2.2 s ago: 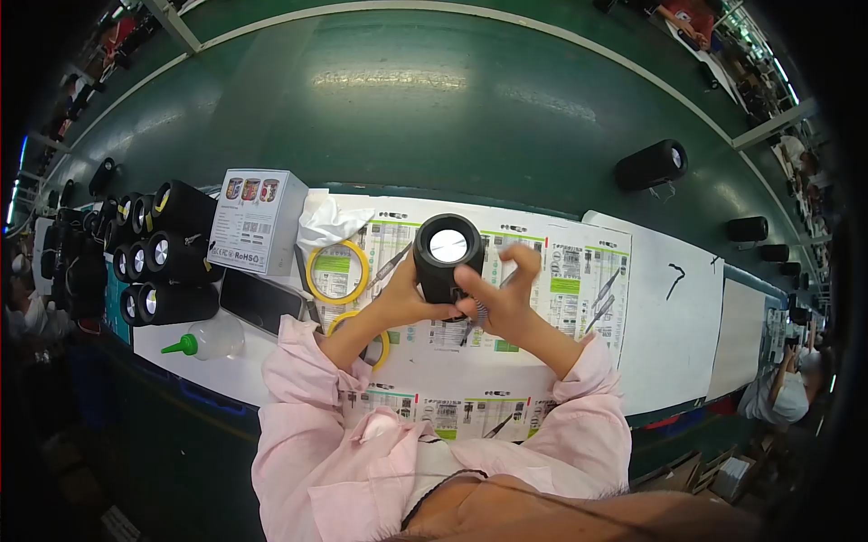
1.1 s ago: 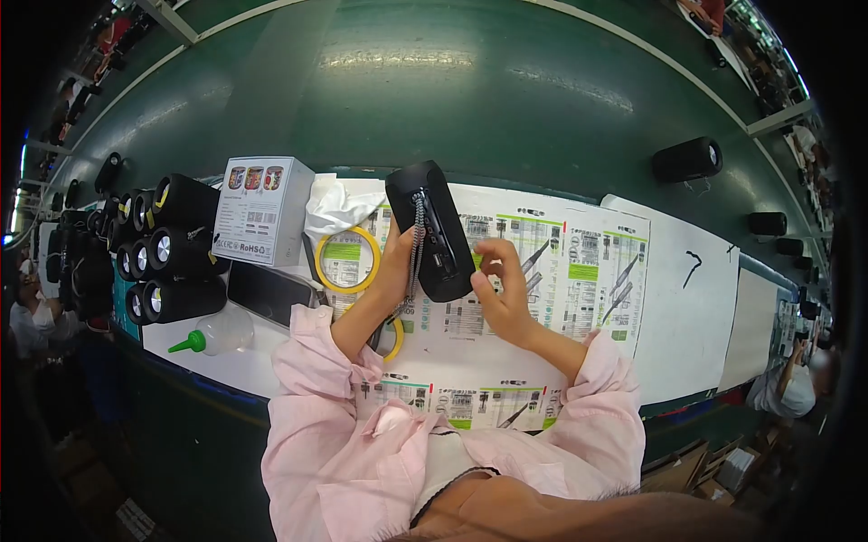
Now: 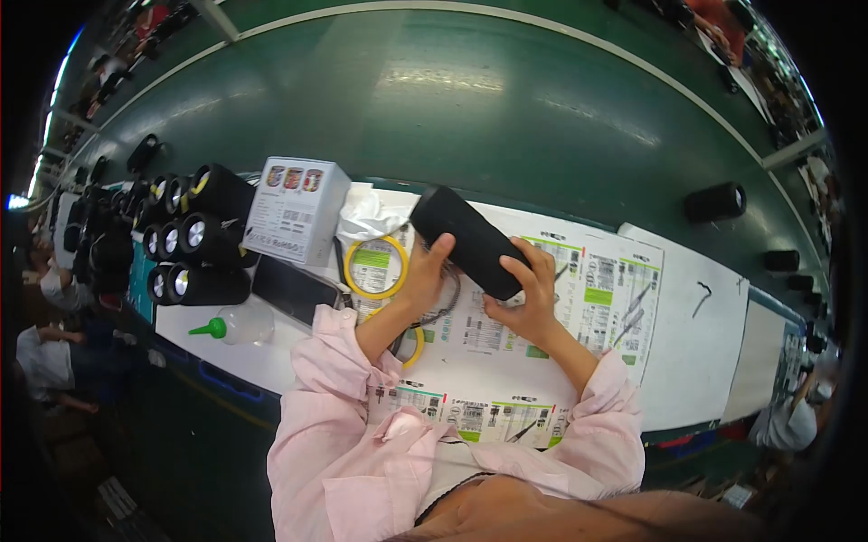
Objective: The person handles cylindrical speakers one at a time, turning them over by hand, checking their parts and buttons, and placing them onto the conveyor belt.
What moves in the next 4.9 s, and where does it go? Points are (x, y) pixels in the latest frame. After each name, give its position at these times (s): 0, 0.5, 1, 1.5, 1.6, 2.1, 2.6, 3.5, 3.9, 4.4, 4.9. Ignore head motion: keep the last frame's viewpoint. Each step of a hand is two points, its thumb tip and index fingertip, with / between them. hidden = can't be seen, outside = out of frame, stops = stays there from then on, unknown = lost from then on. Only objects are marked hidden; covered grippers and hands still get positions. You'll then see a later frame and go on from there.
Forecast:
black cylindrical speaker with strap: (469, 243) (467, 252) (501, 257) (475, 263) (467, 265) (417, 278) (497, 288) (491, 294) (524, 278) (536, 248) (547, 246)
left hand: (446, 233)/(449, 216) (443, 265)/(446, 225) (441, 220)/(486, 222) (437, 224)/(473, 226) (434, 223)/(475, 230) (389, 219)/(444, 230) (486, 349)/(497, 260) (476, 332)/(473, 255) (449, 245)/(444, 203) (447, 232)/(443, 199) (478, 274)/(486, 243)
right hand: (490, 293)/(507, 255) (525, 272)/(501, 246) (520, 300)/(523, 268) (496, 311)/(487, 267) (493, 309)/(471, 278) (466, 337)/(426, 322) (496, 320)/(506, 238) (473, 325)/(507, 260) (556, 240)/(551, 211) (577, 206)/(550, 210) (562, 226)/(583, 198)

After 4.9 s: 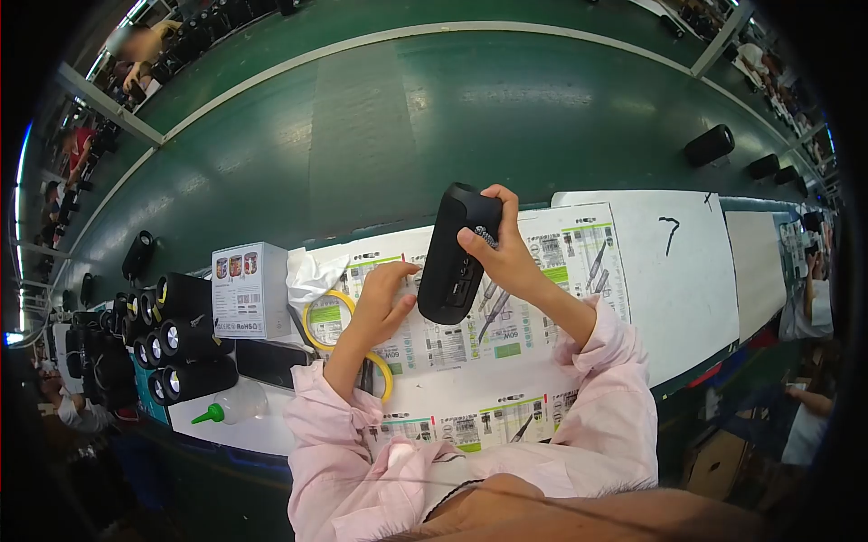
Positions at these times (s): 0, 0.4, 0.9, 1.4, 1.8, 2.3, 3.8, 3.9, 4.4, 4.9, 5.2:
black cylindrical speaker with strap: (457, 253) (451, 265) (447, 274) (445, 279) (443, 278) (441, 277) (473, 165) (481, 148) (528, 114) stops
left hand: (414, 299)/(412, 268) (435, 328)/(420, 263) (430, 336)/(433, 285) (429, 344)/(435, 290) (430, 342)/(415, 273) (431, 340)/(417, 272) (425, 307)/(413, 252) (425, 304)/(417, 254) (427, 302)/(431, 274) stops
right hand: (461, 230)/(481, 192) (462, 224)/(473, 197) (456, 233)/(459, 208) (449, 250)/(450, 212) (452, 252)/(452, 206) (454, 276)/(451, 202) (470, 193)/(500, 142) (477, 171)/(499, 129) (532, 157)/(550, 106) (705, 432)/(712, 430) (702, 430)/(717, 414)

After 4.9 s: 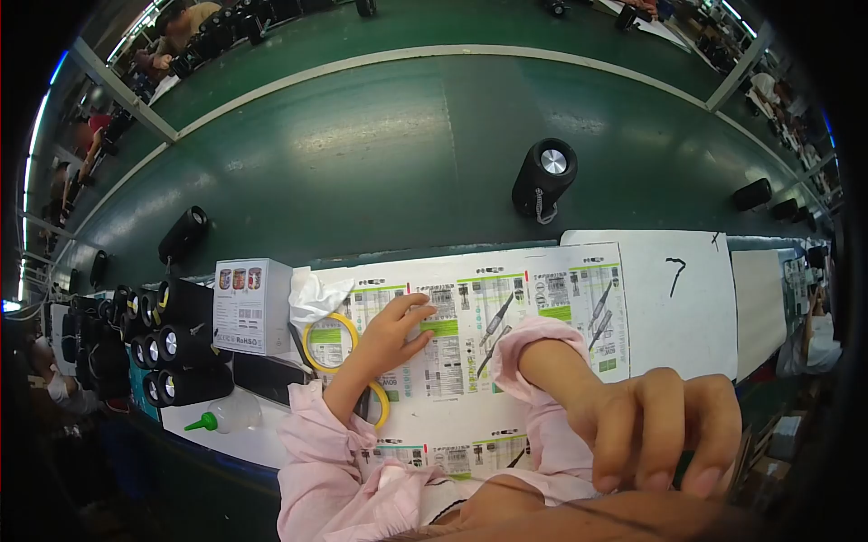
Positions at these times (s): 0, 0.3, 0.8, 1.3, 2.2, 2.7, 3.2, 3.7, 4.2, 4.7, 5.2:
left hand: (428, 335)/(434, 311) (428, 335)/(435, 311) (427, 336)/(433, 312) (428, 340)/(434, 314) (427, 339)/(432, 314) (429, 350)/(444, 325) (422, 339)/(430, 318) (427, 342)/(443, 319) (428, 344)/(435, 317) (439, 344)/(443, 333) (429, 338)/(435, 314)
right hand: (684, 500)/(690, 500) (679, 504)/(696, 491) (717, 387)/(686, 413) (707, 311)/(674, 352) (725, 295)/(697, 333) (590, 266)/(449, 292) (531, 314)/(346, 370) (568, 304)/(361, 317) (551, 144)/(508, 129) (513, 316)/(352, 358) (562, 290)/(388, 241)

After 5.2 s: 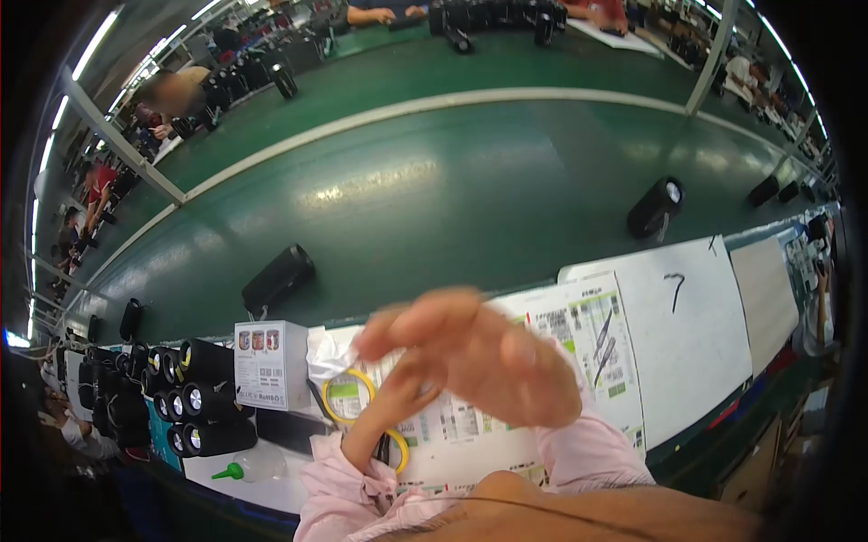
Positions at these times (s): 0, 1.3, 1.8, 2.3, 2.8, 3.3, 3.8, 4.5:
black cylindrical speaker with strap: (278, 279) (278, 279) (278, 279) (278, 279) (278, 279) (282, 317) (409, 426) (420, 428)
left hand: (441, 385)/(445, 363) (442, 384)/(446, 359) (440, 385)/(445, 360) (437, 384)/(442, 360) (437, 385)/(441, 362) (434, 385)/(437, 366) (392, 351)/(393, 343) (400, 358)/(413, 353)
right hand: (519, 345)/(385, 317) (481, 295)/(478, 261) (507, 276)/(502, 244) (517, 301)/(509, 252) (333, 285)/(302, 270) (354, 289)/(342, 251) (467, 417)/(504, 354) (481, 455)/(500, 344)

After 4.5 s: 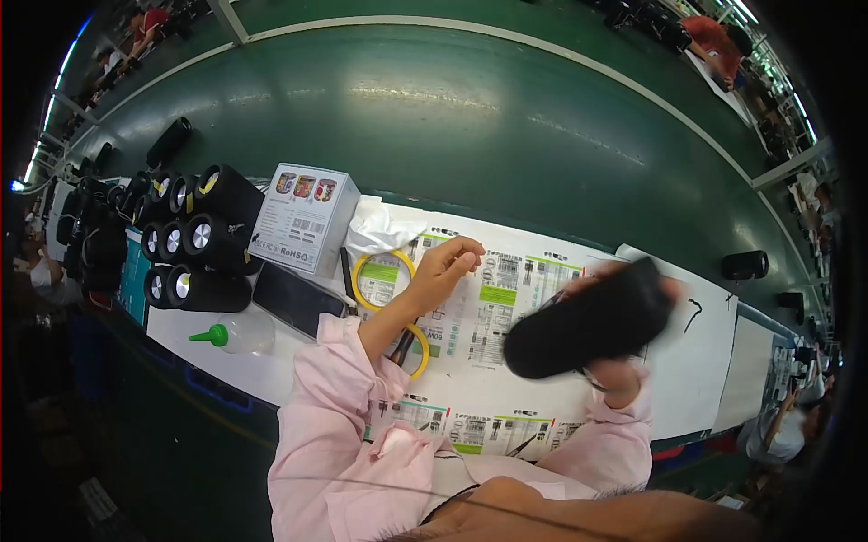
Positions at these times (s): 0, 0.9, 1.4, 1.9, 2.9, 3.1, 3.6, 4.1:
black cylindrical speaker with strap: (589, 320) (499, 258) (489, 257) (488, 259) (492, 271) stops
left hand: (470, 257)/(482, 257) (496, 300)/(484, 225) (488, 287)/(466, 216) (485, 277)/(470, 226) (473, 275)/(473, 237) (476, 275)/(474, 237) (475, 274)/(473, 238) (466, 282)/(473, 251)
right hand: (585, 374)/(638, 270) (504, 283)/(520, 290) (462, 374)/(476, 369) (502, 319)/(517, 291) (502, 319)/(500, 279) (497, 322)/(498, 279) (491, 326)/(495, 279) (483, 338)/(506, 276)

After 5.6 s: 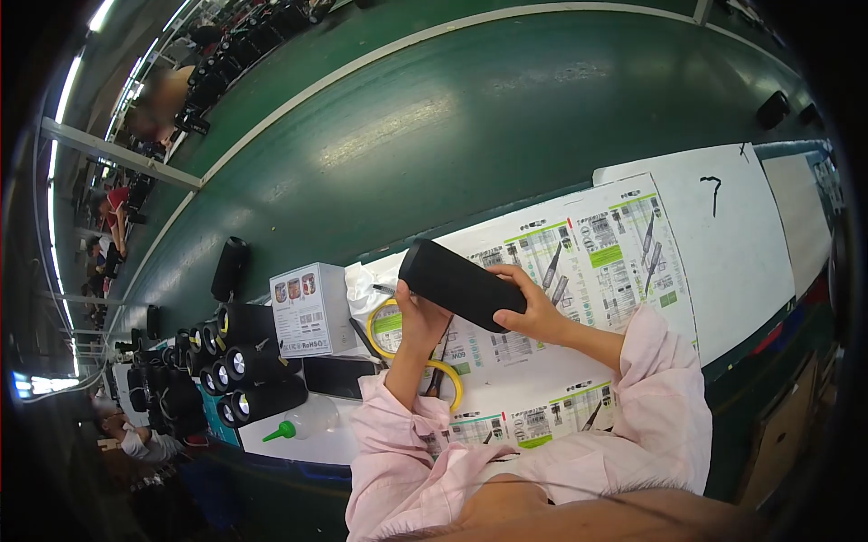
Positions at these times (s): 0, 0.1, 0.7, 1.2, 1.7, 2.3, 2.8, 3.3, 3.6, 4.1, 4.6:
black cylindrical speaker with strap: (462, 285) (462, 283) (468, 280) (430, 292) (426, 285) (443, 286) (487, 233) (518, 103) (520, 103) (514, 110) (514, 110)
left hand: (393, 280)/(440, 256) (395, 278)/(439, 254) (415, 265)/(457, 249) (383, 277)/(419, 248) (404, 308)/(402, 252) (426, 298)/(396, 251) (479, 303)/(468, 260) (482, 305)/(485, 282) (483, 304)/(484, 282) (479, 307)/(479, 286) (476, 306)/(477, 278)
right hand: (494, 320)/(490, 269) (491, 330)/(493, 273) (489, 323)/(490, 261) (476, 347)/(448, 353) (463, 342)/(428, 325) (463, 314)/(452, 256) (515, 226)/(479, 208) (501, 129)/(529, 89) (508, 133)/(539, 92) (548, 116)/(595, 95) (298, 248)/(264, 238)

